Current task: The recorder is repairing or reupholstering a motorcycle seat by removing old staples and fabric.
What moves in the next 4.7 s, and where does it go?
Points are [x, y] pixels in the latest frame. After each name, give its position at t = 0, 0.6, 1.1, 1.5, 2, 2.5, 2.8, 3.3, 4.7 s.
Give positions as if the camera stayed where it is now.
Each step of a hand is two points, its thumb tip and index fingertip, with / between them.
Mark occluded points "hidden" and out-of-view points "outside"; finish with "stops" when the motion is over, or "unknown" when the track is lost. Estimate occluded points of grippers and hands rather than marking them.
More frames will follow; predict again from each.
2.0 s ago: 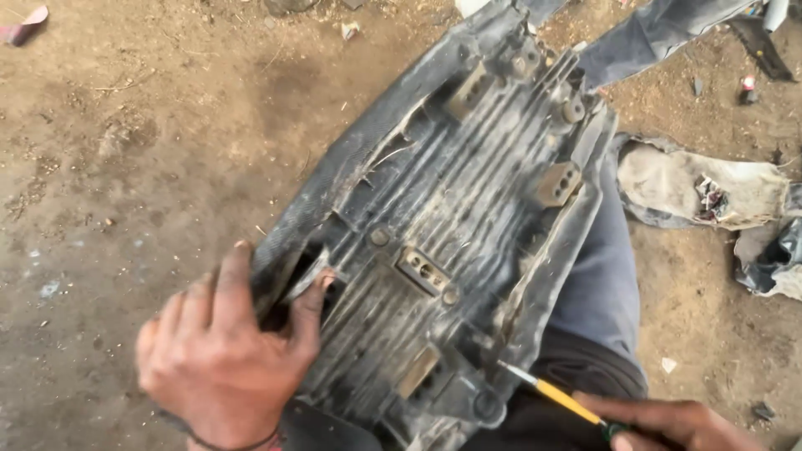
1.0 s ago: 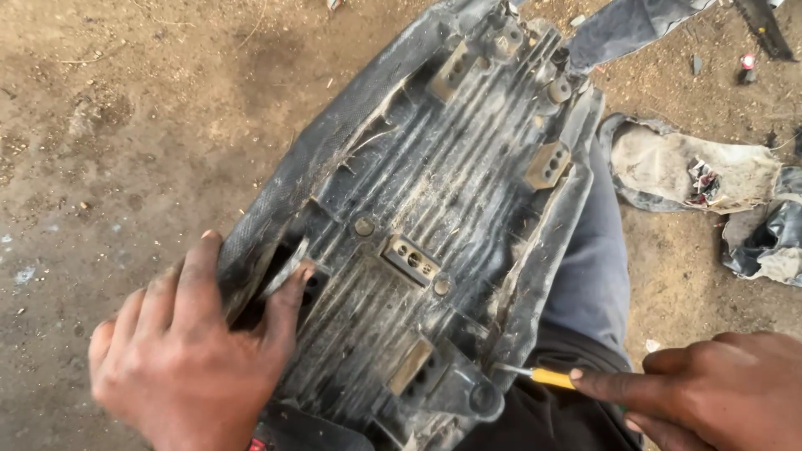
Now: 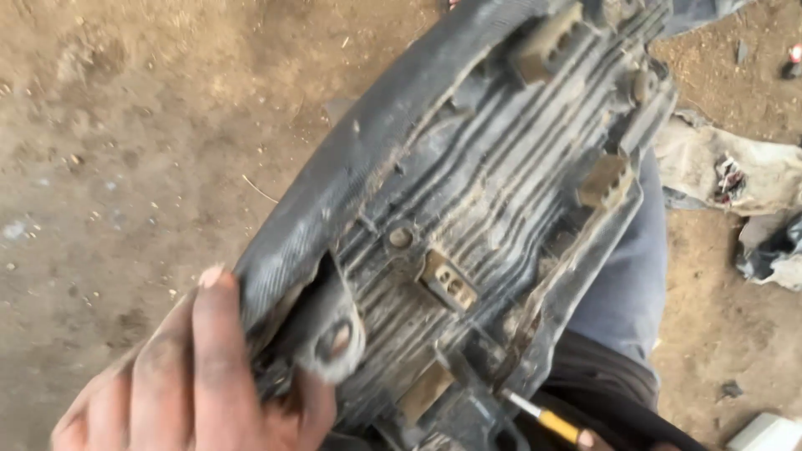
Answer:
black motorcycle seat with red-patterned cover: [441, 278] [438, 281] [416, 319] [425, 307] [414, 330] [410, 319] [397, 320] [394, 335] [385, 344]
yellow and green screwdriver: [561, 427] [589, 420] [574, 390] [590, 393] [589, 387] [576, 379] [582, 382] [594, 396] [562, 426]
left hand: [272, 340]/[196, 287] [280, 277]/[182, 253] [334, 264]/[207, 230] [316, 264]/[190, 233] [334, 252]/[189, 217] [338, 249]/[201, 210] [327, 245]/[188, 201] [334, 244]/[197, 197] [317, 272]/[236, 227]
right hand: outside/[603, 439] outside/[621, 438] [654, 439]/[599, 386] outside/[641, 431] [650, 433]/[629, 395] [658, 422]/[596, 380] outside/[635, 419] outside/[643, 406] outside

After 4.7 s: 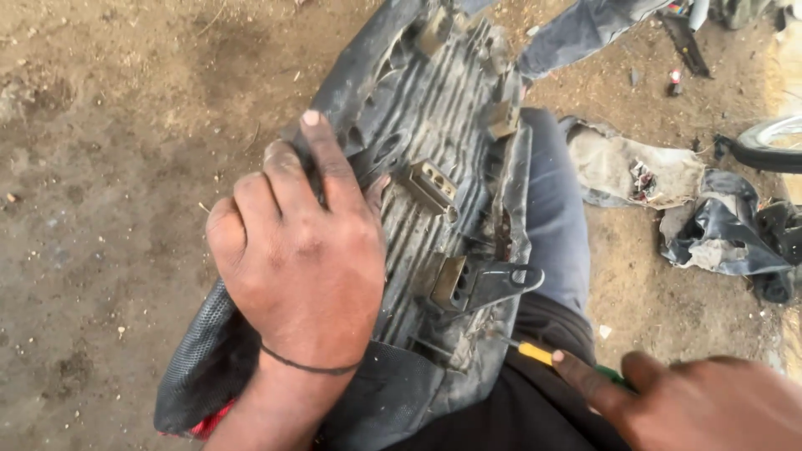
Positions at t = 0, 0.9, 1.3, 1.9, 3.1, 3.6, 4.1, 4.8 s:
black motorcycle seat with red-patterned cover: [414, 219] [421, 227] [425, 223] [392, 203] [414, 220] [419, 225] [425, 228] [426, 221]
yellow and green screwdriver: [539, 355] [546, 353] [536, 347] [531, 359] [531, 356] [531, 367] [553, 365] [518, 347]
left hand: [359, 164]/[306, 116] [328, 187]/[325, 126] [328, 182]/[326, 124] [335, 180]/[298, 119] [333, 181]/[310, 133] [335, 202]/[287, 154] [352, 190]/[292, 130] [346, 176]/[289, 123]
right hand: [612, 428]/[563, 375] [602, 445]/[573, 365] [641, 424]/[648, 424] [605, 422]/[563, 394] [603, 426]/[561, 364] [587, 402]/[552, 363] [627, 424]/[582, 382] [607, 419]/[558, 366]

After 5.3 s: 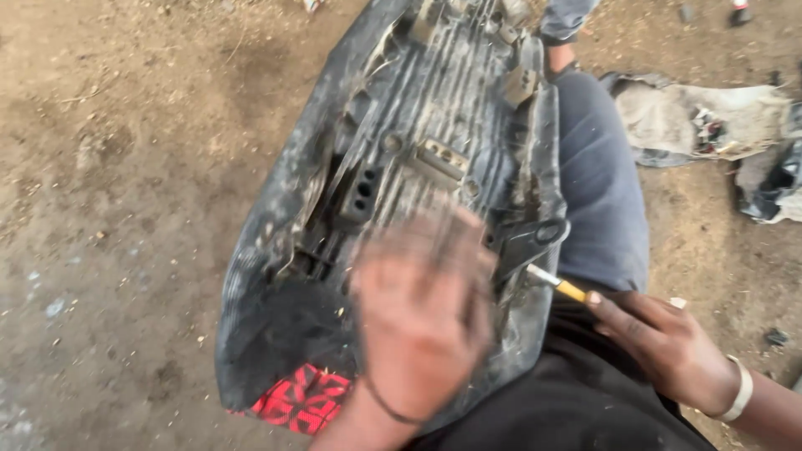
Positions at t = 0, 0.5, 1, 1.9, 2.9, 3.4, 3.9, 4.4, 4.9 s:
black motorcycle seat with red-patterned cover: [414, 200] [427, 194] [437, 191] [435, 188] [423, 194] [423, 194] [429, 183] [434, 175] [425, 178]
yellow and green screwdriver: [571, 292] [587, 346] [574, 323] [563, 325] [560, 345] [555, 350] [570, 318] [562, 330] [558, 302]
left hand: [479, 268]/[472, 224] [518, 326]/[503, 320] [517, 330]/[504, 329] [513, 320]/[501, 323] [501, 311]/[495, 301] [508, 323]/[496, 324] [518, 330]/[492, 316] [518, 337]/[490, 323] [517, 327]/[491, 330]
right hand: [606, 339]/[589, 299] [663, 385]/[626, 346] [638, 347]/[600, 323] [637, 367]/[597, 324] [625, 406]/[589, 350] [614, 405]/[588, 356] [608, 357]/[602, 320] [624, 369]/[596, 333] [569, 322]/[568, 280]

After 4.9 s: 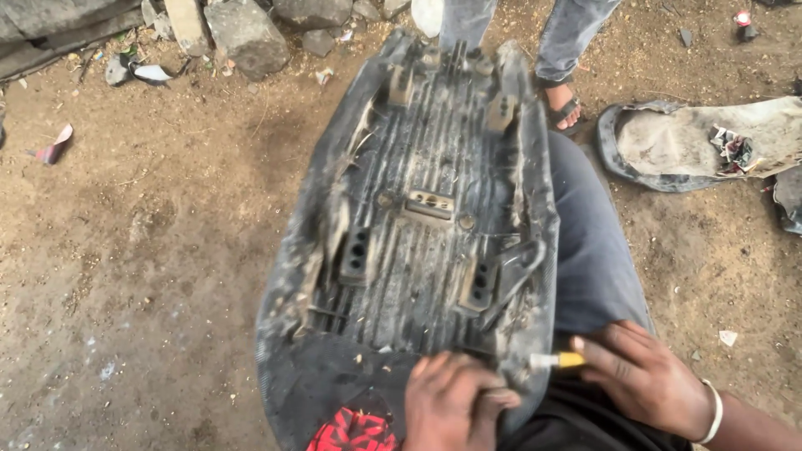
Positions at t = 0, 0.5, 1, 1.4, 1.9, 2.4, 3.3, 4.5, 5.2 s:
black motorcycle seat with red-patterned cover: [419, 244] [420, 248] [421, 246] [421, 235] [413, 234] [413, 236] [415, 239] [425, 220] [437, 216]
yellow and green screwdriver: [569, 360] [600, 399] [574, 355] [564, 329] [576, 351] [563, 366] [567, 343] [551, 348] [559, 340]
left hand: [512, 394]/[489, 394] [480, 393]/[478, 375] [491, 337]/[487, 329] [492, 342]/[484, 334] [484, 350]/[476, 341] [467, 331]/[457, 317] [483, 342]/[492, 312] [495, 311]/[490, 302] [506, 314]/[504, 312]
right hand: [584, 381]/[575, 339] [629, 439]/[611, 381] [674, 429]/[610, 366] [655, 343]/[629, 333] [668, 426]/[618, 365] [641, 450]/[596, 382] [642, 404]/[593, 348] [644, 413]/[599, 372] [633, 399]/[587, 346]

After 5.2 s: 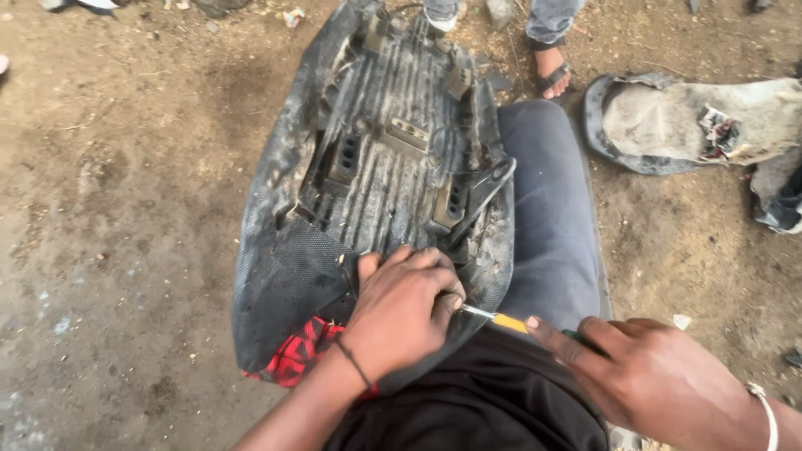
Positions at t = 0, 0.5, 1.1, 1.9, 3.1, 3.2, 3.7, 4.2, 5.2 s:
yellow and green screwdriver: [511, 323] [519, 310] [510, 311] [511, 318] [528, 311] [526, 311] [525, 309] [530, 303] [523, 299]
left hand: [454, 302]/[452, 299] [459, 292]/[470, 287] [469, 292]/[467, 279] [463, 298]/[460, 290] [472, 297]/[465, 296] [476, 302]/[463, 299] [479, 303]/[462, 293] [467, 287]/[469, 271] [435, 277]/[412, 248]
right hand: [576, 384]/[538, 330] [590, 378]/[554, 324] [582, 379]/[545, 332] [576, 375]/[530, 322] [571, 348]/[533, 306] [571, 344]/[533, 304] [566, 340]/[531, 304] [571, 342]/[540, 305] [563, 346]/[544, 300]

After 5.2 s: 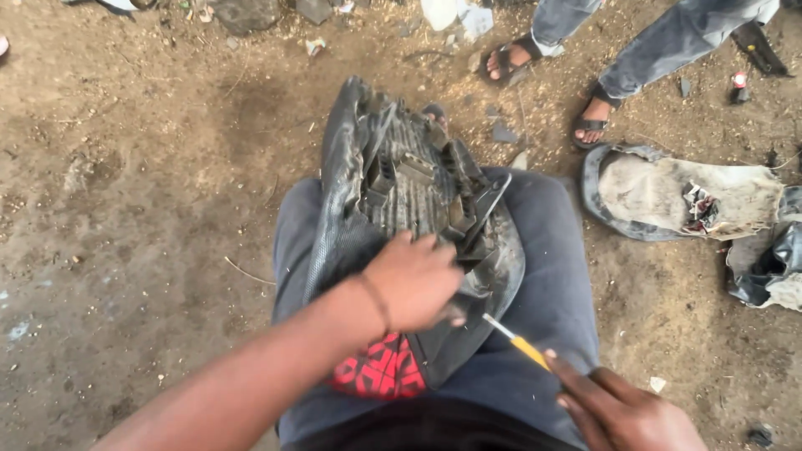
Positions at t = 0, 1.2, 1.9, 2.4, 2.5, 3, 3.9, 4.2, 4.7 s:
black motorcycle seat with red-patterned cover: [411, 236] [453, 255] [450, 273] [447, 270] [443, 273] [430, 279] [422, 264] [428, 256] [430, 252]
yellow and green screwdriver: [530, 352] [595, 312] [511, 351] [508, 351] [502, 353] [484, 371] [564, 379] [561, 374] [559, 364]
left hand: [456, 324]/[434, 291] [542, 272]/[522, 274] [475, 296]/[470, 284] [461, 301]/[468, 291] [460, 303]/[467, 292] [457, 324]/[457, 315] [497, 339]/[464, 313] [509, 336]/[469, 322] [511, 340]/[476, 333]
right hand: [566, 404]/[550, 355] [626, 362]/[619, 320] [549, 417]/[534, 373] [549, 416]/[531, 368] [550, 418]/[524, 366] [501, 426]/[501, 395] outside/[579, 401] outside/[581, 392] [614, 437]/[587, 391]

